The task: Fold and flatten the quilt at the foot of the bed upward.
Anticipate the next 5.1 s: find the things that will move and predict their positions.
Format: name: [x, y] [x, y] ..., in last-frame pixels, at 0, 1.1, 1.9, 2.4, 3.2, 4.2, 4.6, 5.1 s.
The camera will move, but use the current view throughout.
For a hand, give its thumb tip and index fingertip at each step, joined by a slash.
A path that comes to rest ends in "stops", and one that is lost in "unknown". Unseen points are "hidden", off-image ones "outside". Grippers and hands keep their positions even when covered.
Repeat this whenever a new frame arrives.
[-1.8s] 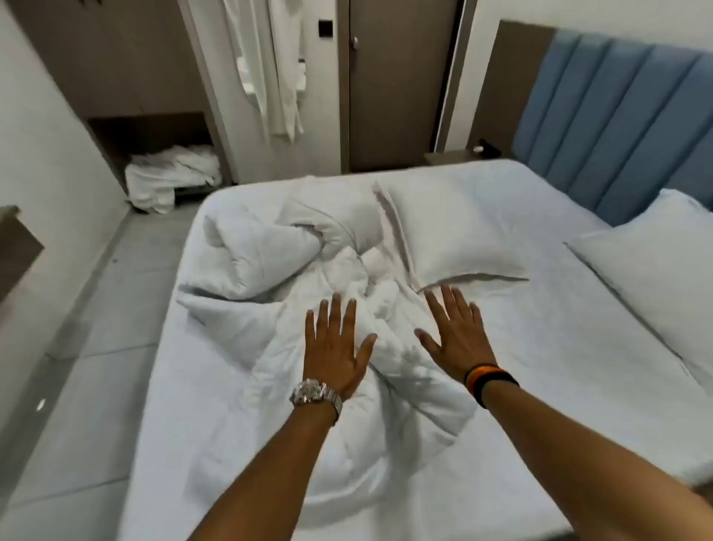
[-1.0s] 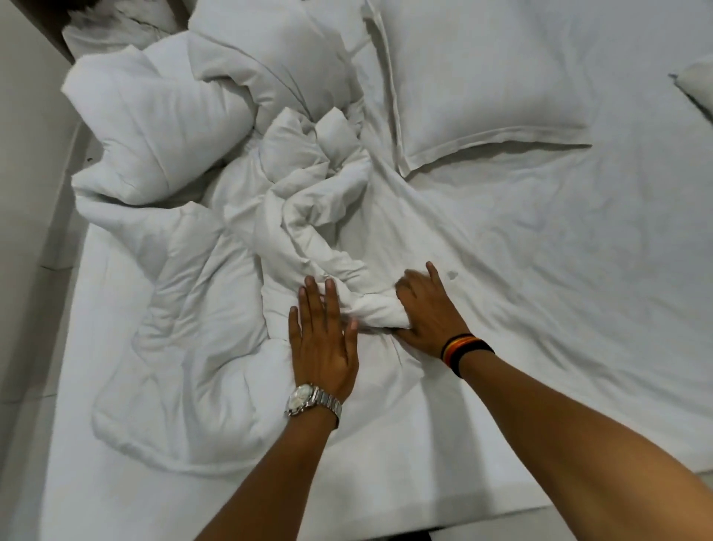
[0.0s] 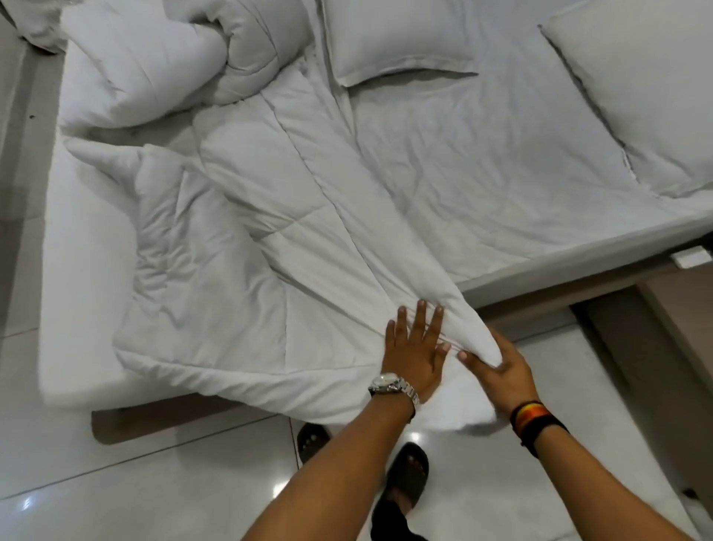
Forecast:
white quilt: [262, 206] [167, 181] [178, 177] [178, 180] [208, 173] [130, 190] [115, 155] [133, 115]
left hand: [443, 344]/[437, 308] [83, 350]/[32, 353] [95, 292]/[61, 320] [127, 281]/[88, 277] [222, 264]/[206, 245] [50, 242]/[4, 234] [71, 174]/[20, 132] [63, 150]/[71, 109]
right hand: [458, 354]/[477, 331] [149, 311]/[164, 265] [212, 294]/[224, 262] [234, 269]/[246, 240] [331, 224]/[353, 200] [88, 286]/[126, 256] [80, 210]/[115, 190] [75, 130]/[119, 128]

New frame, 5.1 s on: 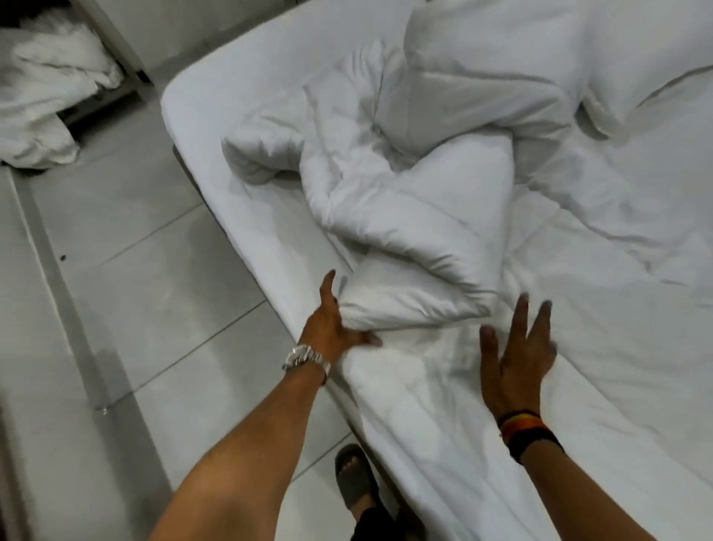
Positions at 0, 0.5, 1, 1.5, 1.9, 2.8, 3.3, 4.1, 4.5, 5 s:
white quilt: [479, 262] [451, 194] [350, 139] [340, 132] [255, 58] [242, 33] [224, 30] outside outside [247, 8]
left hand: [383, 342]/[331, 273] [347, 140]/[297, 188] [164, 10]/[152, 33] [136, 40]/[175, 78] outside/[183, 18] outside outside outside outside [212, 40]/[236, 40]
right hand: [489, 327]/[525, 297] [379, 230]/[405, 193] [225, 147]/[252, 122] [231, 54]/[262, 33] [205, 28]/[241, 21] [225, 19]/[257, 20] [211, 14]/[239, 26] [266, 3]/[283, 25] [200, 34]/[196, 61] [159, 49]/[152, 77]

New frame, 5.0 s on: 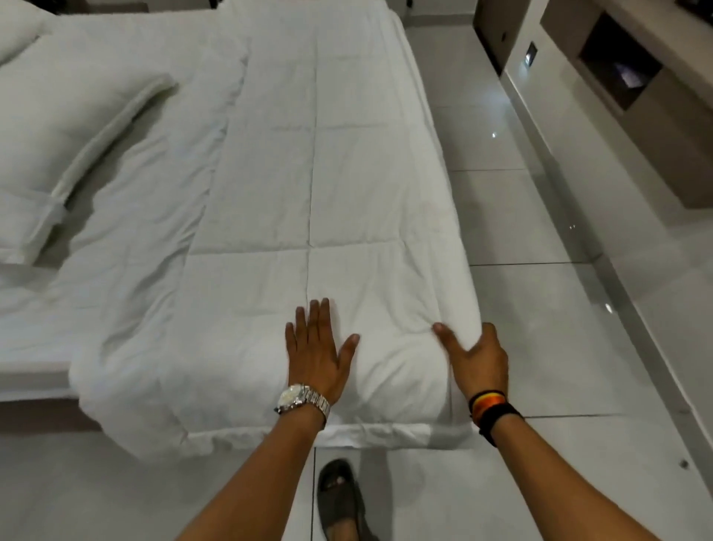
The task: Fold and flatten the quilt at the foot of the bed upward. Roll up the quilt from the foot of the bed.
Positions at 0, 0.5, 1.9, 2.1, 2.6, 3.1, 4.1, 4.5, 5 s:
white quilt: [306, 190] [306, 243] [248, 173] [248, 110] [282, 135] [286, 162] [239, 251] [231, 100] [273, 142]
left hand: [351, 335]/[322, 300] [205, 440]/[187, 471] [7, 360]/outside [54, 177]/[2, 254] [132, 218]/[92, 247] [186, 229]/[122, 282] [50, 400]/outside [79, 109]/[21, 102] [177, 185]/[112, 236]
right hand: [439, 329]/[467, 338] [451, 426]/[446, 456] [438, 348]/[477, 376] [407, 171]/[441, 206] [397, 233]/[446, 227] [387, 232]/[456, 248] [417, 396]/[489, 436] [387, 91]/[450, 75] [361, 176]/[428, 223]

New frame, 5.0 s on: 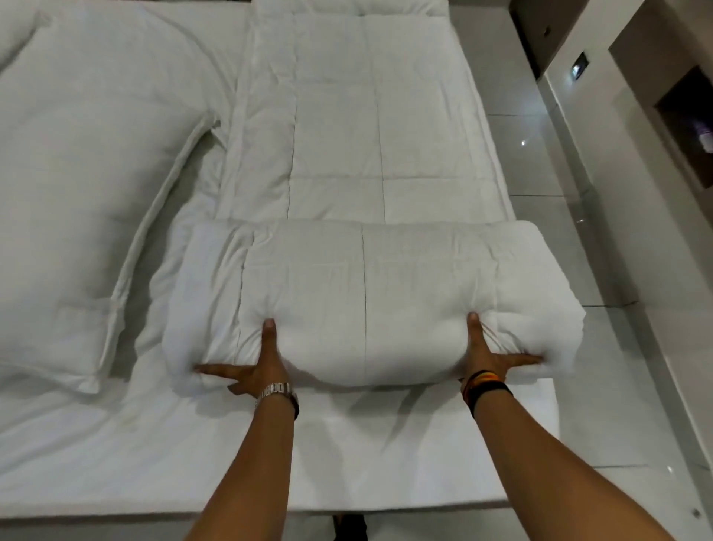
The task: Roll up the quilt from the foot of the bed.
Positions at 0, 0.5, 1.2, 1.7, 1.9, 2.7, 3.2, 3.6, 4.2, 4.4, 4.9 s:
white quilt: [373, 262] [379, 286] [415, 496] [370, 276] [364, 262] [395, 443] [413, 412] [380, 268] [376, 258] [377, 263] [379, 254]
left hand: [272, 316]/[199, 368] [270, 360]/[177, 390] [168, 529]/[44, 506] [263, 330]/[195, 369] [270, 294]/[196, 346] [253, 498]/outside [221, 384]/[102, 370] [311, 242]/[280, 211] [293, 257]/[264, 231] [279, 296]/[209, 323] [285, 277]/[214, 307]
right hand: [472, 310]/[536, 359] [500, 346]/[561, 363] [628, 480]/[676, 420] [474, 323]/[537, 352] [456, 292]/[528, 333] [517, 482]/[626, 501] [564, 375]/[639, 334] [454, 244]/[481, 220] [467, 278]/[500, 255] [481, 313]/[542, 351] [468, 270]/[530, 301]

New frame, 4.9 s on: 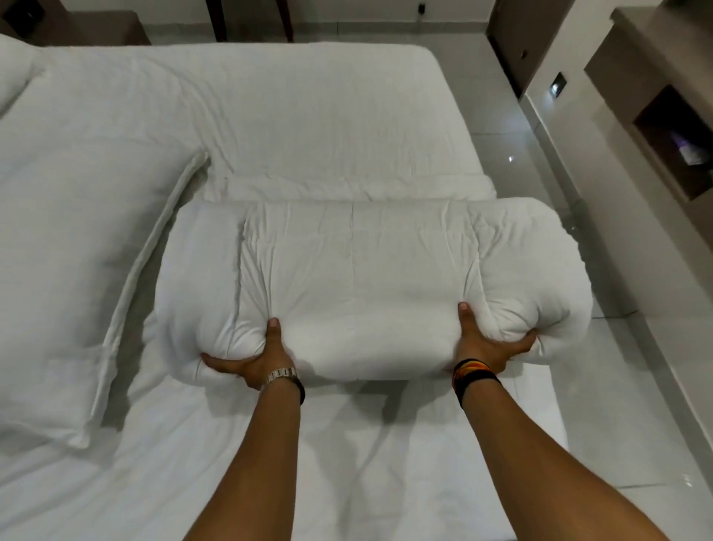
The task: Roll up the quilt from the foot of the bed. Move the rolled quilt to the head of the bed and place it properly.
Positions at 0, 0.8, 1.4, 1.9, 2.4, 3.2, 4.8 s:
white quilt: [373, 288] [398, 458] [378, 369] [386, 372] [362, 378] [376, 376] outside
left hand: [279, 316]/[208, 350] [246, 538]/[172, 510] [316, 328]/[282, 300] [349, 319]/[307, 291] [350, 418]/[288, 436] [407, 399]/[317, 466] outside
right hand: [463, 300]/[528, 327] [564, 489]/[638, 459] [422, 339]/[443, 302] [391, 336]/[407, 291] [393, 288]/[393, 263] [378, 289]/[370, 293] outside

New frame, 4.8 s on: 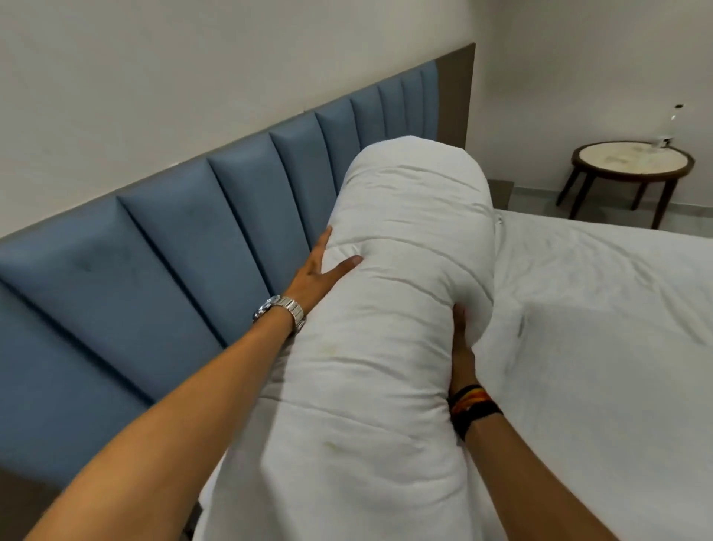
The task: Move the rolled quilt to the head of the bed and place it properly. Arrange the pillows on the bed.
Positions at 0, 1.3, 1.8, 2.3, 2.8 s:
white quilt: [379, 340] [336, 357] [336, 357] [336, 357] hidden
white pillow: [613, 424] [613, 424] [593, 466] [478, 367] [303, 354]
left hand: [357, 251]/[329, 225] [441, 376]/[435, 345] [561, 425]/[507, 401] [467, 264]/[439, 258] [285, 320]/[275, 293]
right hand: [455, 308]/[442, 322] [577, 443]/[618, 442] [689, 492]/outside [575, 361]/[609, 350] [314, 333]/[365, 316]

